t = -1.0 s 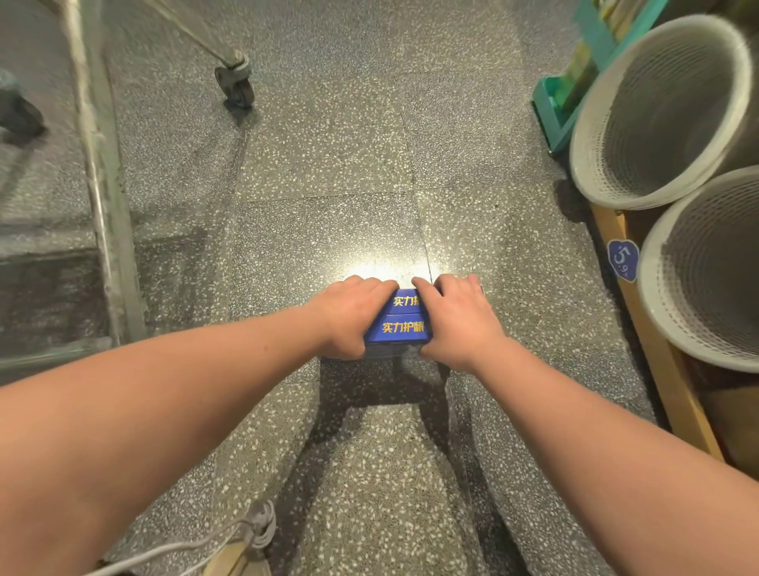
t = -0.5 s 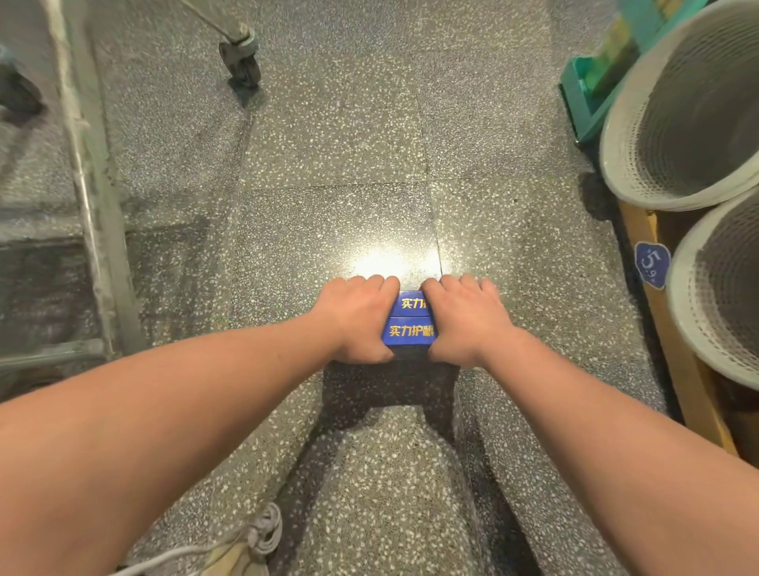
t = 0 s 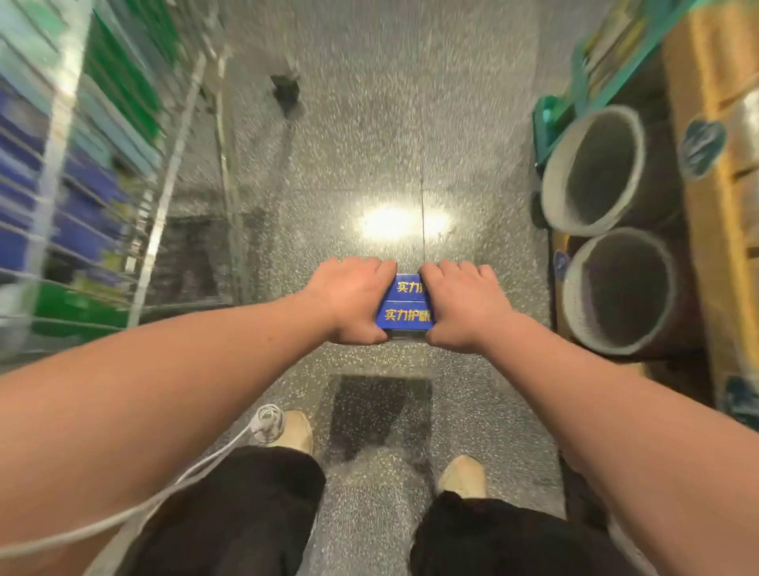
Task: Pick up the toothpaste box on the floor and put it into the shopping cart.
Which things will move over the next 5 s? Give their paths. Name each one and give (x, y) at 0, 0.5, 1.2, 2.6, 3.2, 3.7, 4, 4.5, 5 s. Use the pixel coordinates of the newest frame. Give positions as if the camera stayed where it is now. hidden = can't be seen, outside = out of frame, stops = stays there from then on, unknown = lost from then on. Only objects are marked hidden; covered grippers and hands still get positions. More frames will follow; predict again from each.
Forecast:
blue toothpaste boxes with yellow lettering: (406, 304) hidden hidden hidden hidden outside outside outside outside

